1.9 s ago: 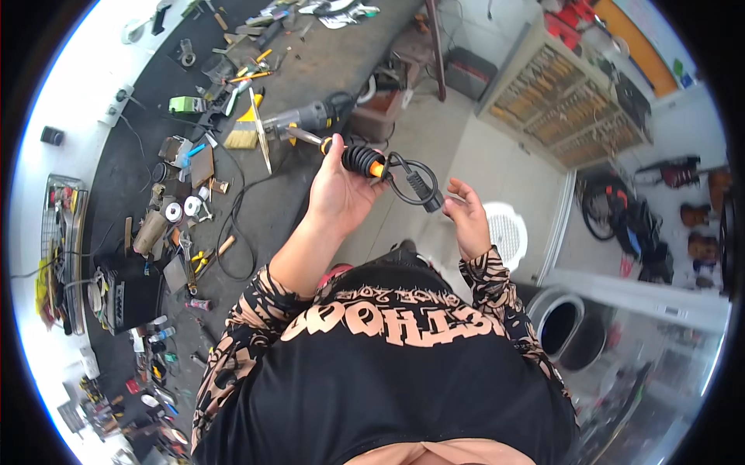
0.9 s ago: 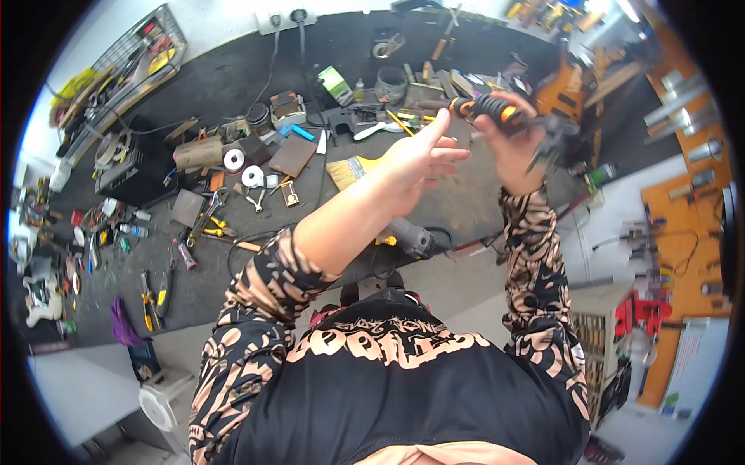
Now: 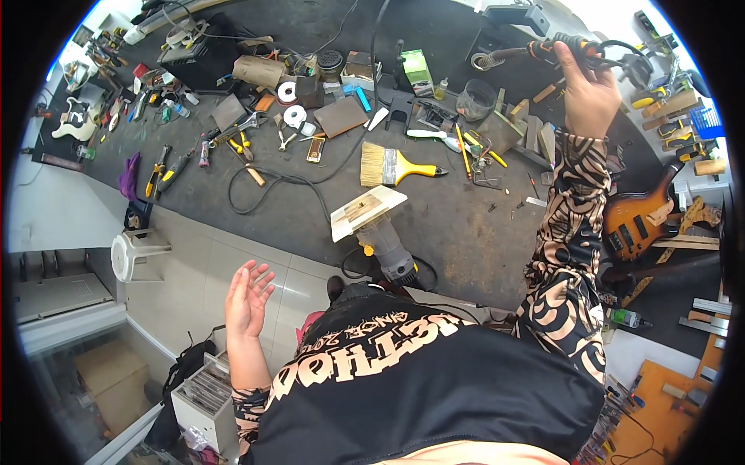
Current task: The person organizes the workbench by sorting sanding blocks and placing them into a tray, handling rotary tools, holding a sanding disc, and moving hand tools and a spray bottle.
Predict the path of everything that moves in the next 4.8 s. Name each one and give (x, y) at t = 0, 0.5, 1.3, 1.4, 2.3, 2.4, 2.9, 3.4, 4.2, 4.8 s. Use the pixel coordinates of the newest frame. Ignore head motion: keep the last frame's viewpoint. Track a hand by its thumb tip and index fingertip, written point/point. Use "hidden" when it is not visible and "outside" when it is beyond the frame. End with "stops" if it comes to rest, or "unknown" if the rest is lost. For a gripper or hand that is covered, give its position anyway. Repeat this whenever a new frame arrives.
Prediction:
soldering iron with wrapped cord: (568, 50) (566, 48) (535, 41) (537, 45) (530, 54) stops
orange-edged sanding block: (341, 116) (341, 116) (341, 116) (341, 116) (341, 116) (341, 116) (343, 104) (483, 232) (474, 215) (477, 197)
green-edged sanding block: hidden hidden hidden hidden (505, 136) (510, 144) (484, 278) (491, 231) (481, 224) (481, 198)
left hand: (242, 270)/(252, 262) (239, 277)/(249, 269) (239, 291)/(248, 282) (242, 290)/(249, 282) (305, 182)/(293, 162) (333, 153)/(323, 129) (339, 123)/(332, 80) (450, 261)/(469, 193) (473, 241)/(479, 212) (474, 225)/(477, 195)
right hand: (561, 46)/(572, 43) (557, 43)/(569, 38) (529, 42)/(537, 34) (530, 47)/(536, 35) (513, 149)/(520, 142) (511, 161)/(517, 152) (497, 300)/(503, 298) (483, 259)/(494, 250) (510, 207)/(509, 198) (534, 111)/(526, 104)

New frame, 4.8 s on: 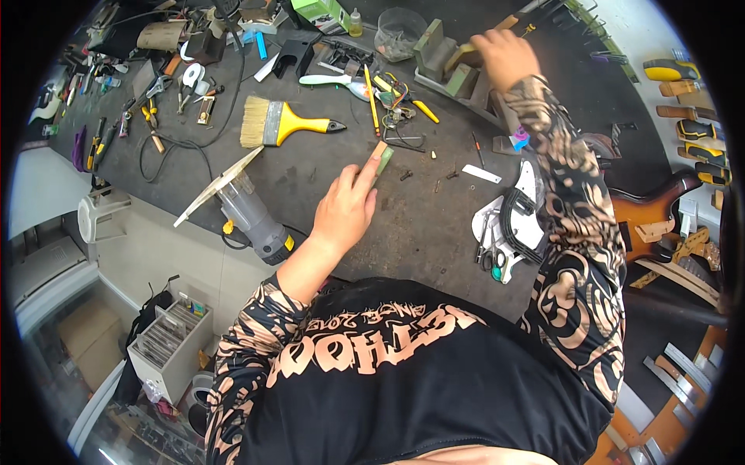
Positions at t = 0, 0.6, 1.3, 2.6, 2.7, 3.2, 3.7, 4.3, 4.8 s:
orange-edged sanding block: (374, 160) (373, 165) (330, 168) hidden hidden hidden hidden hidden hidden
green-edged sanding block: (383, 160) (375, 177) (339, 171) (348, 188) (348, 188) (365, 193) stops
yellow-edged sanding block: (466, 53) (400, 212) (345, 174) (357, 191) (358, 190) (365, 192) (362, 192) (358, 191) (359, 201)
green-edged sanding block: (432, 42) (432, 42) (431, 36) (365, 187) (365, 187) (377, 188) stops
left hand: (374, 195)/(375, 157) (368, 186)/(357, 157) (350, 193)/(322, 172) (360, 209)/(371, 150) (361, 207)/(369, 149) (372, 210)/(377, 152) unknown
right hand: (487, 51)/(477, 41) (419, 199)/(408, 180) (413, 44)/(449, 29) (399, 186)/(400, 166) (460, 114)/(466, 100) (434, 85)/(445, 35) (450, 76)/(447, 38) (458, 77)/(461, 42) (536, 120)/(548, 94)

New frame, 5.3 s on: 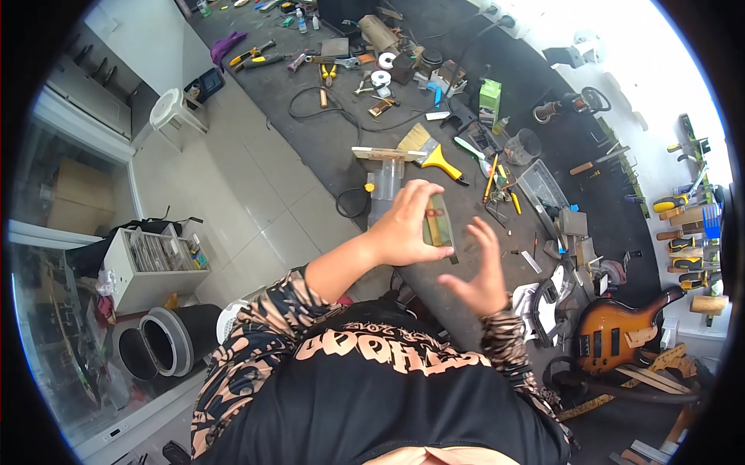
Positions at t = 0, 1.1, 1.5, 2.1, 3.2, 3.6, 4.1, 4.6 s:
orange-edged sanding block: (427, 223) (335, 40) (342, 49) (307, 28) (241, 91) (446, 152) (552, 169) (542, 165)
green-edged sanding block: (433, 221) (333, 53) (342, 64) (311, 27) (247, 89) (459, 163) (556, 174) (545, 169)
yellow-edged sanding block: (440, 220) hidden hidden (315, 25) (253, 87) (469, 171) (560, 179) (549, 173)
green-edged sanding block: (446, 219) hidden hidden (317, 23) (258, 84) (477, 177) (563, 183) (551, 176)
pair of blue-edged sanding blocks: (335, 48) (335, 48) (332, 40) (328, 26) (272, 84) (492, 194) (567, 190) (556, 181)
left hand: (445, 254)/(442, 192) (254, 93)/(253, 92) (323, 50)/(317, 57) (309, 52)/(315, 29) (254, 105)/(279, 77) (364, 141)/(414, 93) (372, 178)/(396, 146) (379, 172)/(400, 136)
right hand: (442, 275)/(471, 227) (347, 38)/(352, 43) (354, 56)/(361, 64) (319, 58)/(347, 31) (255, 120)/(280, 88) (427, 185)/(485, 222) (532, 172)/(560, 205) (519, 173)/(551, 199)

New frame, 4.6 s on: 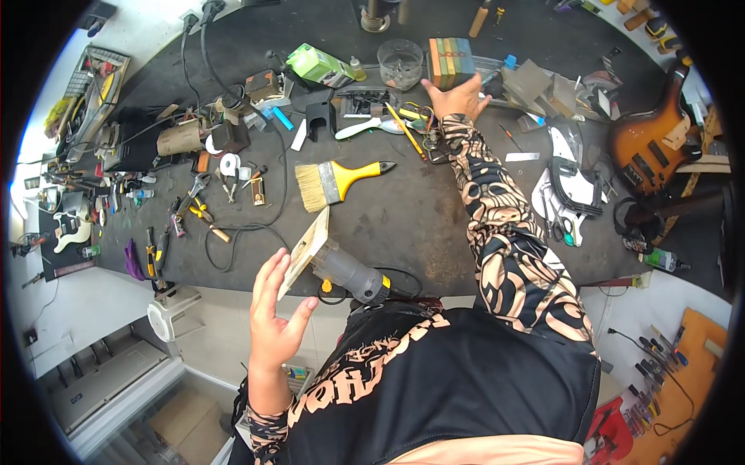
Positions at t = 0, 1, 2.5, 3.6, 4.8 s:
pair of blue-edged sanding blocks: (464, 57) (480, 66) stops
bunch of blue, green and yellow sanding blocks: (530, 84) (530, 84) (463, 226) (435, 245) (434, 252)
tan-edged sanding block: hidden (544, 87) (544, 87) (471, 64) (507, 67)
left hand: (312, 300)/(286, 257) (461, 194)/(441, 151) (465, 235)/(428, 215) (438, 257)/(400, 241) (437, 262)/(398, 248)
right hand: (424, 84)/(478, 74) (554, 85)/(549, 99) (526, 101)/(545, 90) (465, 94)/(468, 76) (496, 82)/(478, 72)

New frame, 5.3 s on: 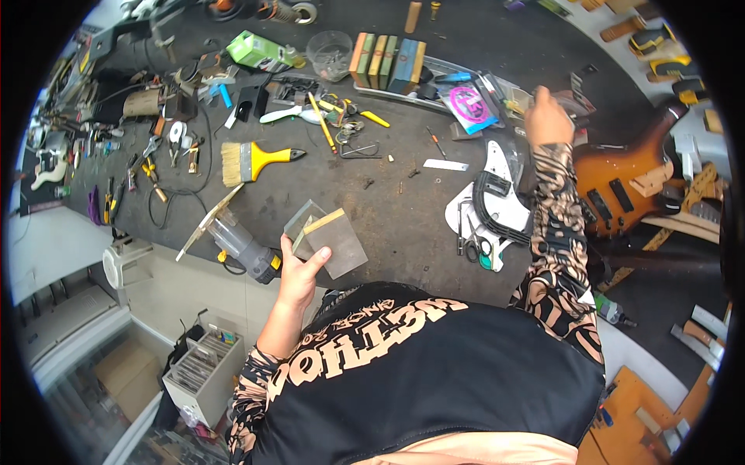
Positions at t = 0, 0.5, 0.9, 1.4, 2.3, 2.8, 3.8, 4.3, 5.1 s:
bunch of blue, green and yellow sanding blocks: (325, 237) (337, 219) (327, 207) (334, 209) (340, 206) (330, 213) (312, 243) (293, 264) (298, 257)
pink and blue packet: (470, 108) (470, 108) (470, 108) (482, 107) (504, 107) (518, 111) stops
dark sandpaper piece: hidden hidden hidden hidden hidden (471, 110) outside hidden hidden
left hand: (328, 249)/(303, 224) (340, 231)/(310, 204) (333, 223)/(297, 196) (335, 223)/(304, 197) (345, 220)/(312, 191) (336, 227)/(304, 199) (324, 256)/(287, 227) (305, 275)/(272, 250) (307, 269)/(275, 244)
right hand: (535, 105)/(539, 96) (436, 94)/(442, 80) (427, 87)/(422, 66) (421, 106)/(408, 79) (506, 112)/(514, 99) (478, 113)/(474, 109) outside outside outside

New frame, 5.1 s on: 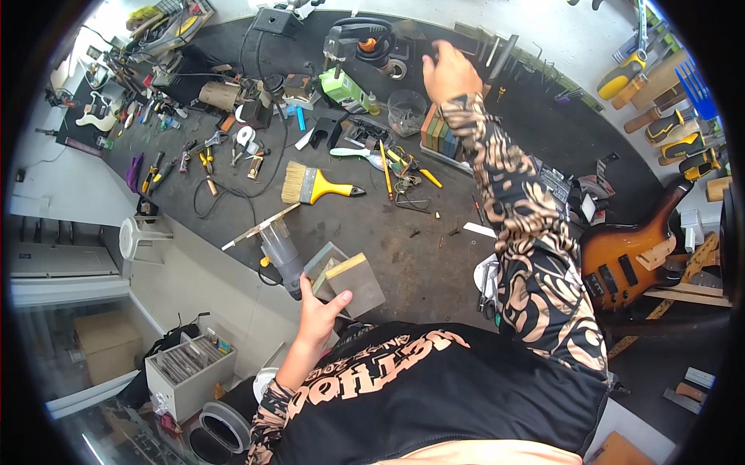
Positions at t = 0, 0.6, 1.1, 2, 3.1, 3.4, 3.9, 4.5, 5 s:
bunch of blue, green and yellow sanding blocks: (345, 279) (410, 222) (417, 274) (411, 268) (477, 133) (486, 137) stops
small gray sanding block: (502, 201) (502, 201) (502, 201) (502, 201) (502, 201) (504, 202) (507, 203) (515, 170) (519, 150)
left hand: (349, 292)/(321, 264) (430, 246)/(378, 211) (404, 294)/(413, 244) (405, 288)/(405, 227) (384, 298)/(376, 259) (354, 323)/(350, 299) (271, 341)/(266, 324) (284, 410)/(272, 406) (254, 364)/(244, 357)
right hand: (424, 57)/(437, 50) (407, 271)/(452, 217) (415, 296)/(441, 249) (407, 290)/(409, 244) (470, 144)/(477, 111) (466, 162)/(478, 173) (481, 211)/(487, 204) (512, 151)/(515, 141) (559, 150)/(561, 122)

